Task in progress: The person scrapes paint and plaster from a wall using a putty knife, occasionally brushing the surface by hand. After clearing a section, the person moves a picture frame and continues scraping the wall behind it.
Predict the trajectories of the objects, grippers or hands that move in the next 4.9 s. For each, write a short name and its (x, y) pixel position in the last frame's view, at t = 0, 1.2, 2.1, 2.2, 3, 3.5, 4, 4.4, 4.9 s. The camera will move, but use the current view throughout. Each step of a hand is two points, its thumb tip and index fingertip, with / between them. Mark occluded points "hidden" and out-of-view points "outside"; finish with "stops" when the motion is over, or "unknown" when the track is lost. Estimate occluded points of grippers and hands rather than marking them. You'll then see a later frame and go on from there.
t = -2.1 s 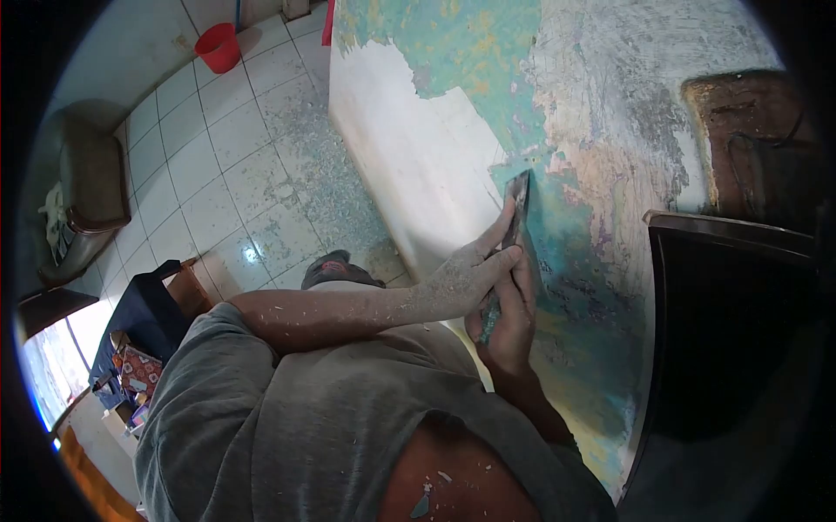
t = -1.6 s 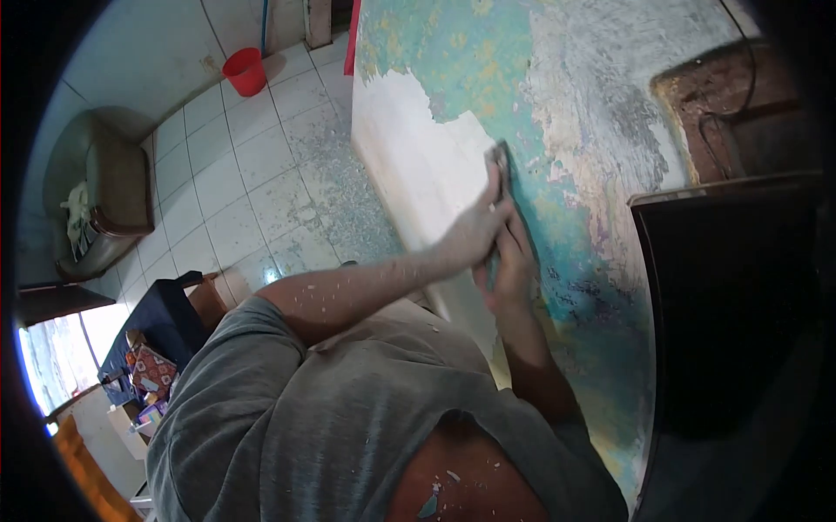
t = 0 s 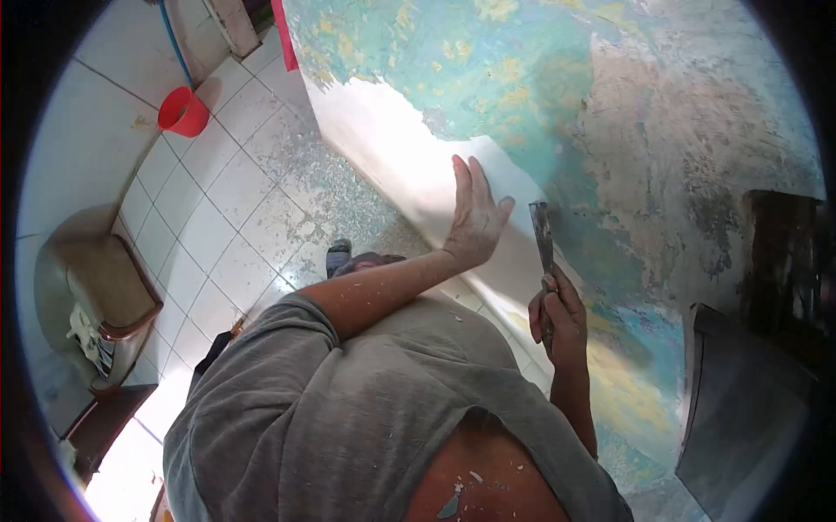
metal putty knife: (545, 254) (584, 283) (555, 303) (538, 291) (594, 301) (568, 248) (611, 282) (608, 294) (622, 353)
left hand: (485, 169)/(454, 133) (550, 44)/outside (515, 29)/outside (517, 28)/outside (471, 35)/(516, 25) (470, 36)/(511, 35) (475, 37)/(513, 34) (507, 115)/(565, 114) (582, 258)/(628, 277)
right hand: (549, 293)/(544, 260) (585, 304)/(575, 280) (526, 329)/(539, 309) (501, 312)/(525, 300) (568, 276)/(588, 298) (534, 236)/(574, 261) (572, 271)/(599, 285) (576, 282)/(598, 292) (603, 333)/(614, 337)

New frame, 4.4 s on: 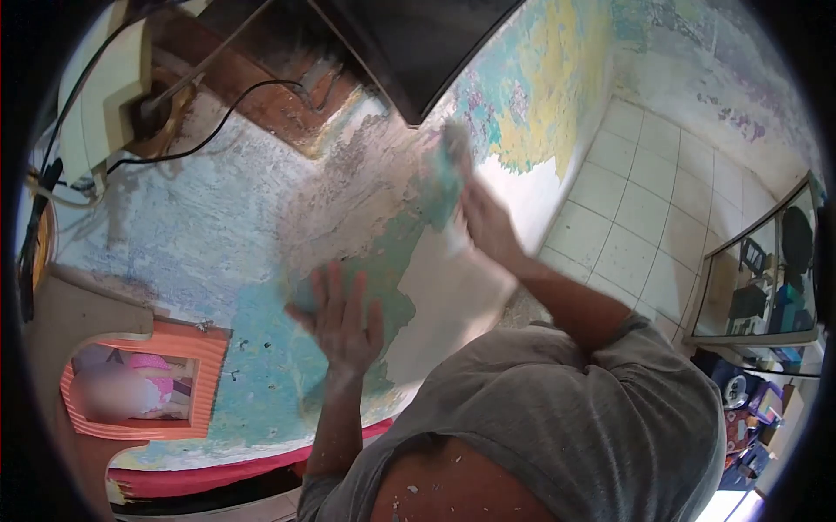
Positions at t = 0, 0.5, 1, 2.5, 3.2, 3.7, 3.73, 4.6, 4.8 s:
metal putty knife: (461, 161) (508, 107) (498, 136) (497, 92) (435, 198) (454, 151) (454, 149) (445, 181) (431, 170)
left hand: (368, 300)/(351, 270) (438, 210)/(433, 168) (446, 198)/(444, 174) (368, 280)/(340, 246) (318, 341)/(291, 322) stops
right hand: (463, 196)/(467, 166) (498, 139)/(501, 119) (499, 166)/(497, 146) (490, 134)/(492, 105) (439, 228)/(443, 193) (445, 199)/(453, 168) (448, 188)/(457, 161) (447, 220)/(452, 184) (431, 221)/(436, 187)

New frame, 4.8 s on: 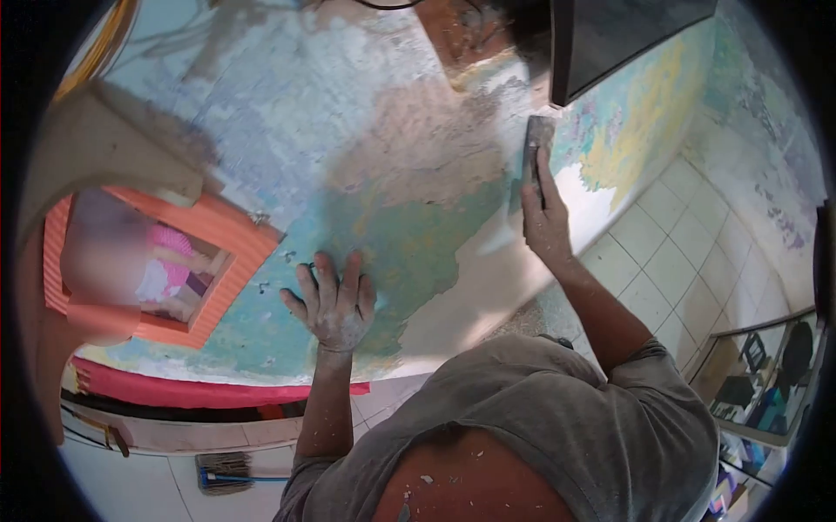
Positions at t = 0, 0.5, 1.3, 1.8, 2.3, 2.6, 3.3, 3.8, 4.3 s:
metal putty knife: (536, 153) (508, 188) (508, 218) (539, 202) (541, 210) (547, 206) (569, 195) (530, 226) (527, 221)
right hand: (521, 200)/(532, 171) (505, 226)/(510, 190) (511, 229)/(529, 193) (527, 216)/(546, 191) (531, 225)/(544, 200) (537, 222)/(546, 200) (561, 203)/(570, 183) (534, 231)/(545, 206) (525, 229)/(538, 211)

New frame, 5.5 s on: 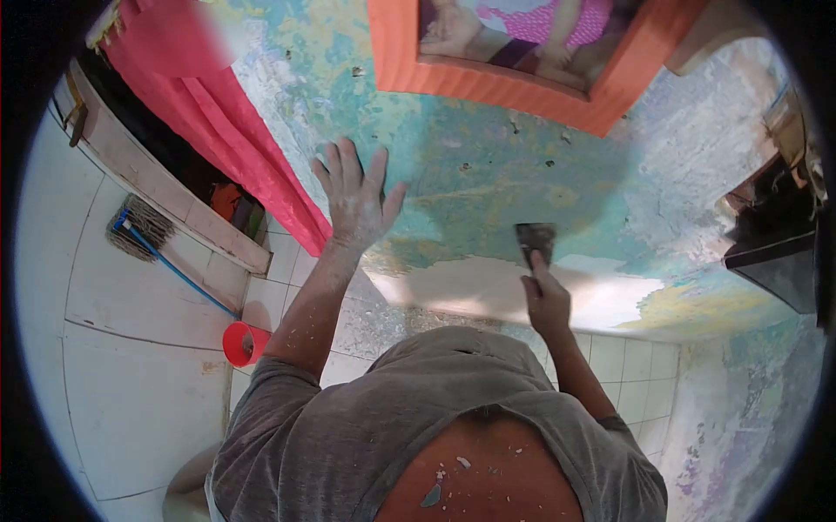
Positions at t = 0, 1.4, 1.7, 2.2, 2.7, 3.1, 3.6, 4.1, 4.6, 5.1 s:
metal putty knife: (537, 256) (474, 248) (447, 247) (541, 234) (546, 272) (528, 297) (486, 312) (508, 302) (526, 277) (542, 275)
left hand: (398, 182)/(376, 144) (358, 184)/(303, 139) (352, 185)/(300, 141) (372, 176)/(338, 132) (416, 213)/(428, 186) (427, 269)/(456, 253) (506, 287)/(525, 277) (503, 291)/(533, 261) (540, 285)/(527, 292) (541, 293)/(528, 298)
right hand: (533, 274)/(544, 246) (480, 271)/(489, 265) (455, 271)/(466, 267) (532, 253)/(536, 253) (533, 284)/(514, 293) (515, 312)/(508, 316) (463, 319)/(469, 332) (489, 310)/(479, 314) (492, 299)/(504, 293) (509, 301)/(521, 291)

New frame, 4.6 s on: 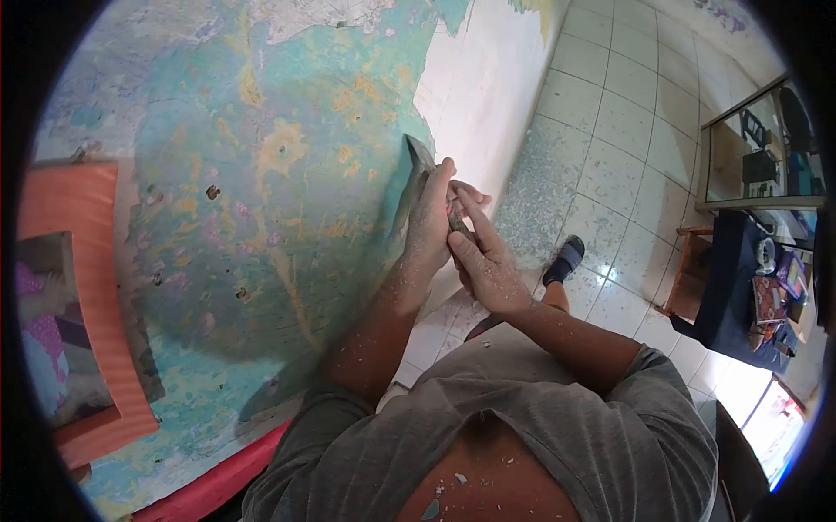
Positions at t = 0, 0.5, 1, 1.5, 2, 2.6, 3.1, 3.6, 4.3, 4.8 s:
metal putty knife: (432, 175) (433, 151) (445, 155) (440, 133) (441, 156) (452, 119) (461, 72) (449, 98) (464, 110) (459, 129)
left hand: (445, 160)/(457, 173) (459, 158)/(463, 178) (468, 162)/(474, 182) (464, 143)/(466, 159) (466, 159)/(470, 175) (471, 123)/(477, 144) (483, 86)/(486, 101) (472, 110)/(475, 124) (495, 118)/(502, 131) (488, 139)/(490, 149)
right hand: (451, 234)/(452, 206) (458, 212)/(454, 182) (473, 215)/(468, 180) (467, 194)/(461, 162) (473, 212)/(469, 173) (480, 179)/(475, 152) (489, 134)/(483, 103) (477, 169)/(469, 137) (499, 174)/(492, 143) (495, 187)/(483, 160)

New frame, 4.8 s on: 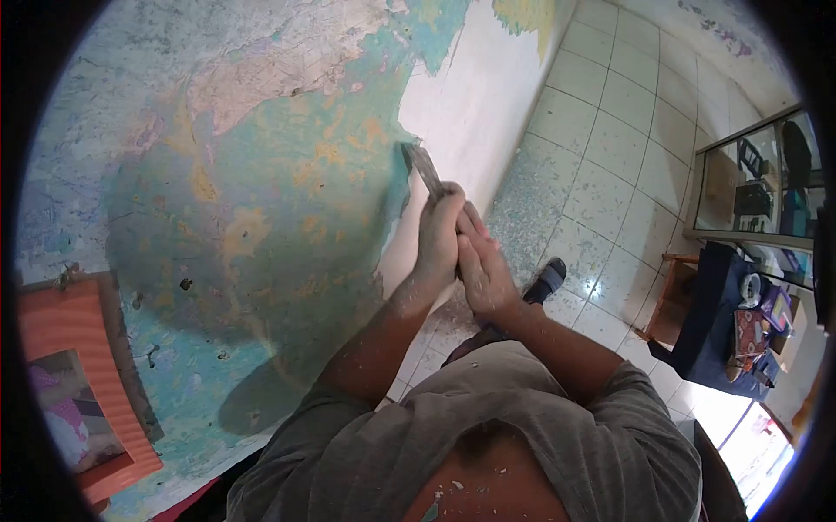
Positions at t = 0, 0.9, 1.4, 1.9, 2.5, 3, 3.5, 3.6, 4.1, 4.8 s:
metal putty knife: (432, 181) (442, 190) (431, 160) (435, 155) (431, 165) (432, 159) (443, 139) (445, 147) (433, 184) (441, 111)
left hand: (461, 195)/(463, 203) (465, 193)/(470, 197) (455, 170)/(461, 176) (462, 167)/(467, 174) (461, 170)/(466, 178) (463, 170)/(468, 176) (469, 154)/(475, 158) (473, 164)/(479, 173) (456, 180)/(461, 182) (468, 131)/(475, 125)
right hand: (464, 245)/(456, 213) (468, 228)/(461, 194) (463, 215)/(453, 182) (469, 212)/(456, 187) (465, 209)/(458, 178) (466, 218)/(459, 187) (477, 192)/(468, 166) (481, 209)/(475, 177) (461, 232)/(458, 195) (471, 175)/(465, 147)

